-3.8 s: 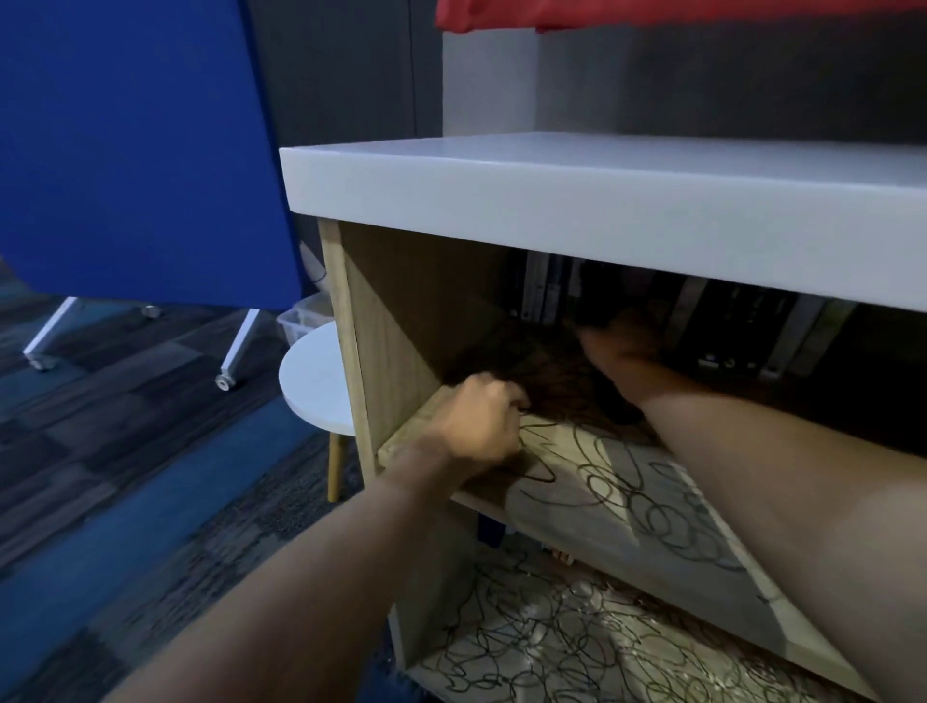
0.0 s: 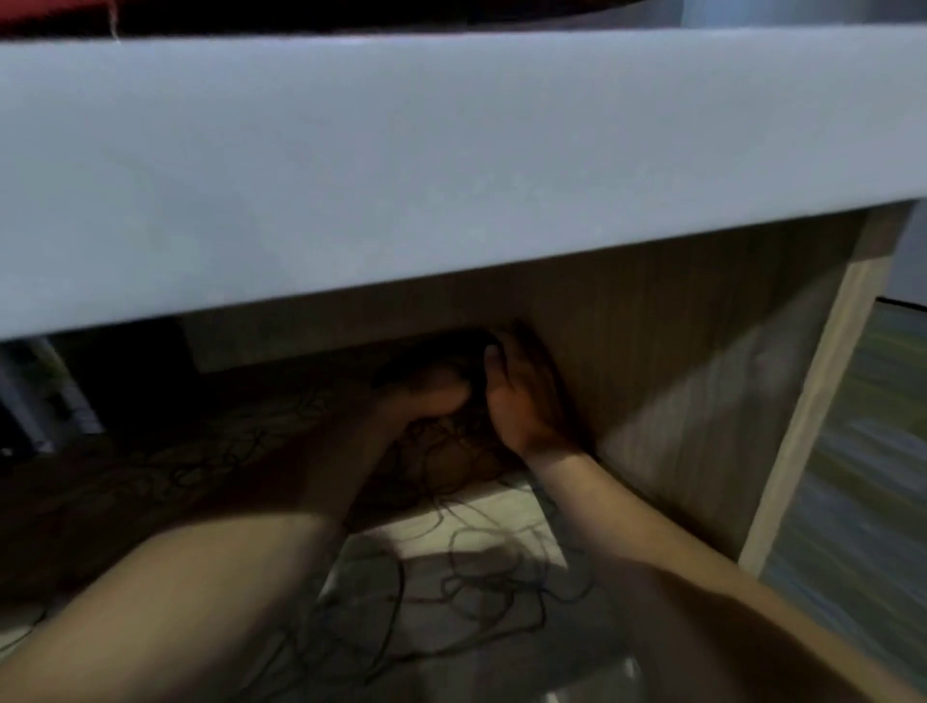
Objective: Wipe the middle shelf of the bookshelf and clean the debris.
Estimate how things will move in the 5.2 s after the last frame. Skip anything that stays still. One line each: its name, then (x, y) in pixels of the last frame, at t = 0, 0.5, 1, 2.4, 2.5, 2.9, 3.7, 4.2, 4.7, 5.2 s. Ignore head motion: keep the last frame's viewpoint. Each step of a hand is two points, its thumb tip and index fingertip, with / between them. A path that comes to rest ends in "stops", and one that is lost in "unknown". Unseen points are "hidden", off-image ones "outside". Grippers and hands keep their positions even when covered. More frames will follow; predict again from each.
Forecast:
dark gray rag: (461, 359) (529, 498) (584, 699) (507, 497) (471, 503) (440, 506) (555, 548) (609, 607) (644, 592) (594, 572)
left hand: (476, 380)/(474, 371) (567, 540)/(555, 566) outside (559, 577)/(591, 560) (514, 580)/(547, 542) (499, 569)/(511, 506) (334, 520)/(343, 497) (338, 545)/(355, 524) (356, 556)/(367, 531) (374, 530)/(376, 506)
right hand: (489, 347)/(491, 319) (517, 360)/(511, 358) (609, 385)/(601, 370) (532, 456)/(505, 427) (538, 462)/(512, 433) (522, 431)/(494, 404) (491, 531)/(508, 495) (551, 563)/(564, 558) (616, 541)/(543, 490) (568, 557)/(522, 511)

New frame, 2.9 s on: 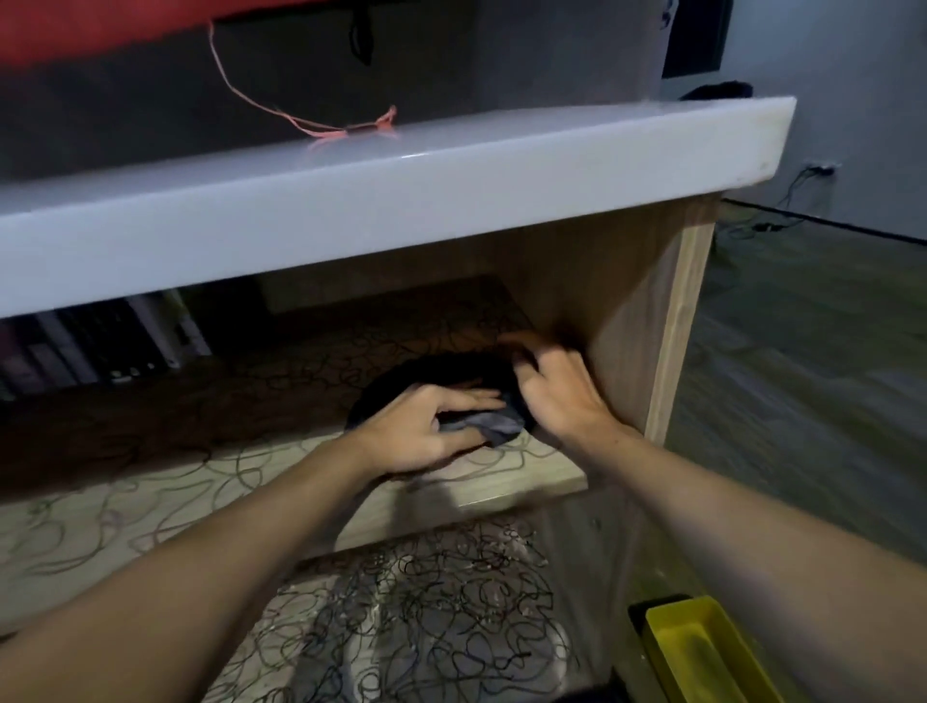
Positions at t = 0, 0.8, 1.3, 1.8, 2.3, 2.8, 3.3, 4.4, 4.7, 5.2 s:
dark gray rag: (456, 399) (533, 426) (565, 460) (589, 452) (560, 442) (551, 437) (576, 465) (552, 428) (554, 413) (553, 409)
left hand: (494, 437)/(506, 401) (385, 405)/(390, 394) (388, 419)/(398, 410) (399, 427)/(407, 415) (411, 413)/(412, 401) (409, 411)/(411, 398) (408, 413)/(411, 399) (398, 399)/(393, 386) (392, 398)/(395, 384) (389, 387)/(391, 376)
right hand: (516, 350)/(498, 331) (489, 413)/(504, 393) (527, 431)/(539, 432) (570, 417)/(527, 388) (540, 430)/(513, 403) (519, 427)/(523, 407) (535, 430)/(541, 426) (506, 400)/(509, 404) (510, 380)/(509, 392) (494, 374)/(502, 381)

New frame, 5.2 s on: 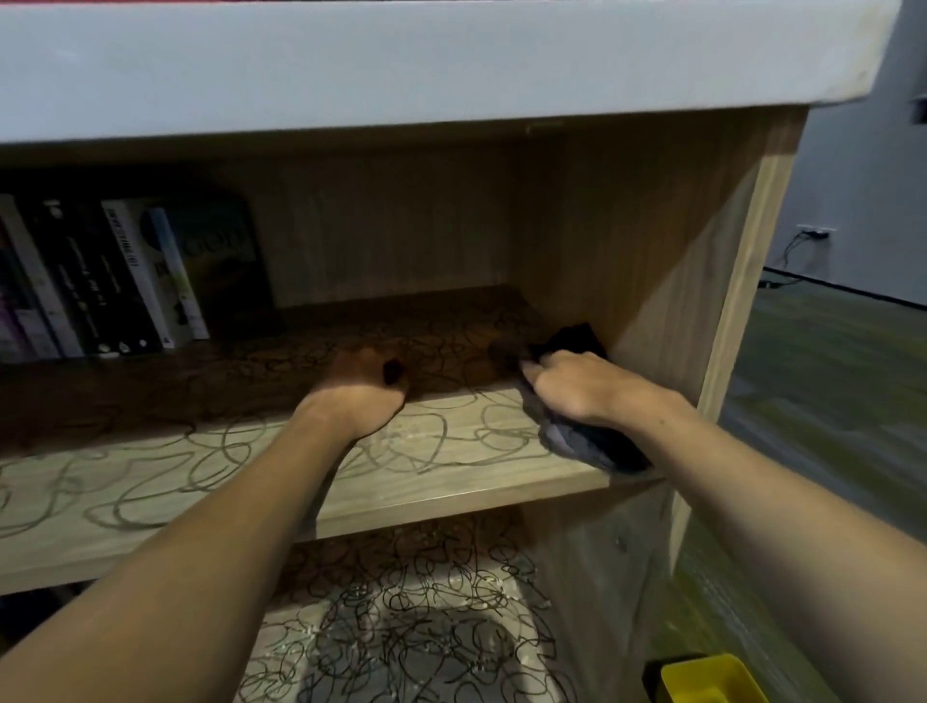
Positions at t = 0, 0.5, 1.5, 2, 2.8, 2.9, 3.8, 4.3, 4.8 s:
dark gray rag: (582, 403) (567, 394) (557, 381) (561, 345) (498, 292) (501, 293) (508, 307) (515, 322) (503, 316)
left hand: (404, 372)/(405, 364) (403, 369)/(401, 365) (400, 366)/(403, 364) (389, 352)/(383, 335) (383, 324)/(369, 316) (384, 329)/(370, 320) (385, 323)/(370, 320) (385, 325)/(380, 315) (381, 326)/(382, 315)
right hand: (520, 359)/(526, 373) (534, 361)/(527, 369) (527, 362)/(528, 371) (542, 280)/(549, 281) (458, 294)/(474, 295) (467, 296)/(481, 298) (478, 294)/(488, 305) (467, 312)/(479, 306) (472, 306)/(476, 306)

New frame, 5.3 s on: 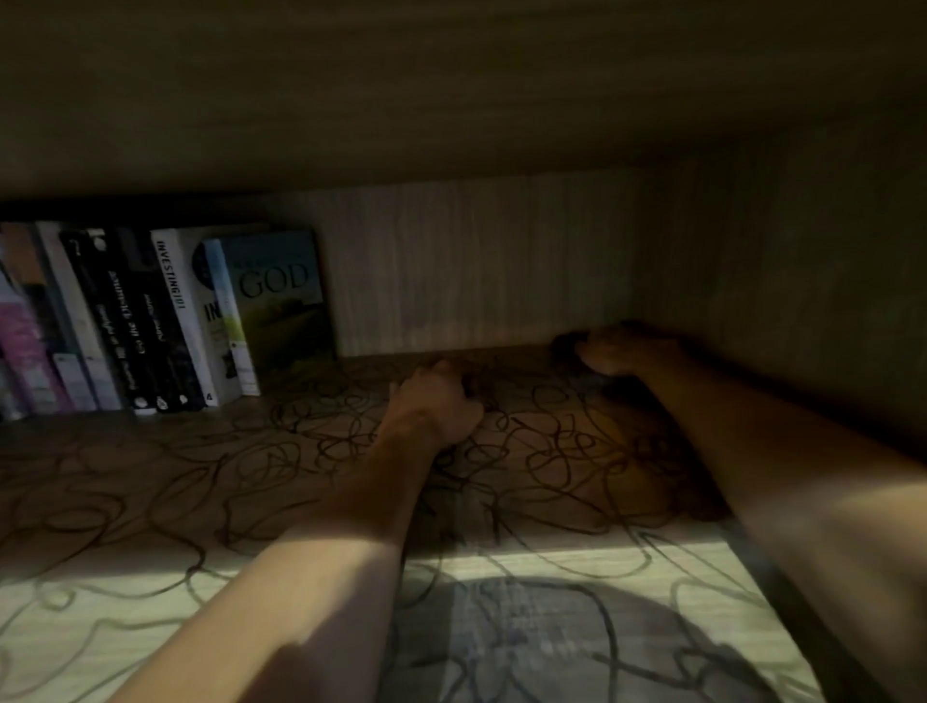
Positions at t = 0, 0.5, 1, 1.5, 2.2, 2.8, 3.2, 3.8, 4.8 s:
dark gray rag: (605, 368) (593, 368) (593, 374) (597, 374) (654, 402) (646, 393) (634, 392) (634, 378) (652, 392)
right hand: (576, 340)/(583, 342) (566, 342)/(569, 336) (569, 351)/(573, 373) (564, 344)/(571, 345) (600, 365)/(613, 362) (597, 357)/(602, 349) (594, 363)/(602, 363) (617, 348)/(626, 367) (604, 372)/(593, 366)

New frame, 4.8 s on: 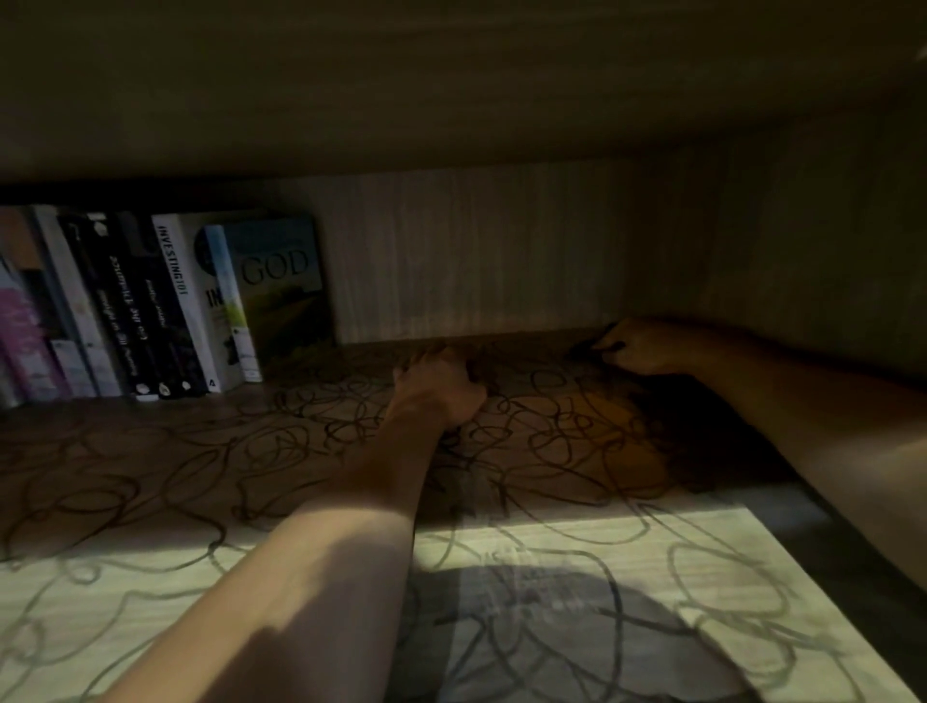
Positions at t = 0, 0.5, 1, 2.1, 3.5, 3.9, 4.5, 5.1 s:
dark gray rag: (645, 377) (637, 373) (639, 374) (649, 380) (554, 348) (533, 351) (529, 351) (582, 365)
left hand: (480, 374)/(473, 356) (480, 373)/(466, 352) (478, 374)/(463, 355) (482, 373)/(468, 353) (487, 374)/(472, 355) (488, 374)/(475, 349) (464, 370)/(441, 358) (461, 373)/(433, 362)
right hand: (599, 358)/(588, 352) (600, 356)/(595, 348) (597, 356)/(589, 350) (613, 361)/(596, 364) (524, 355)/(518, 351) (509, 341)/(508, 340) (495, 352)/(486, 347) (555, 357)/(537, 357)

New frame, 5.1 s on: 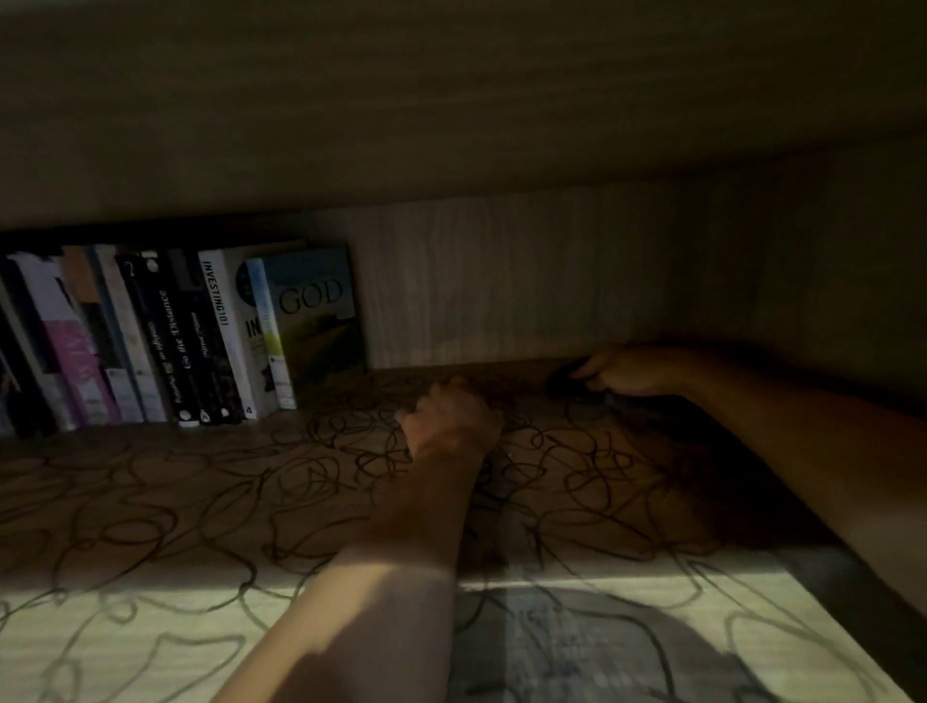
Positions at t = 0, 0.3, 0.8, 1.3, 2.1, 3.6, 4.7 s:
dark gray rag: (620, 394) (569, 382) (576, 384) (647, 386) (664, 394) (710, 417) (757, 478)
left hand: (493, 403)/(465, 390) (493, 402)/(467, 388) (490, 401)/(468, 388) (497, 404)/(467, 386) (494, 404)/(467, 383) (510, 439)/(481, 425) (523, 436)/(510, 420)
right hand: (592, 385)/(572, 384) (530, 379)/(529, 378) (540, 371)/(538, 368) (610, 385)/(600, 387) (612, 388)/(607, 396) (638, 414)/(629, 416) (683, 447)/(633, 434)

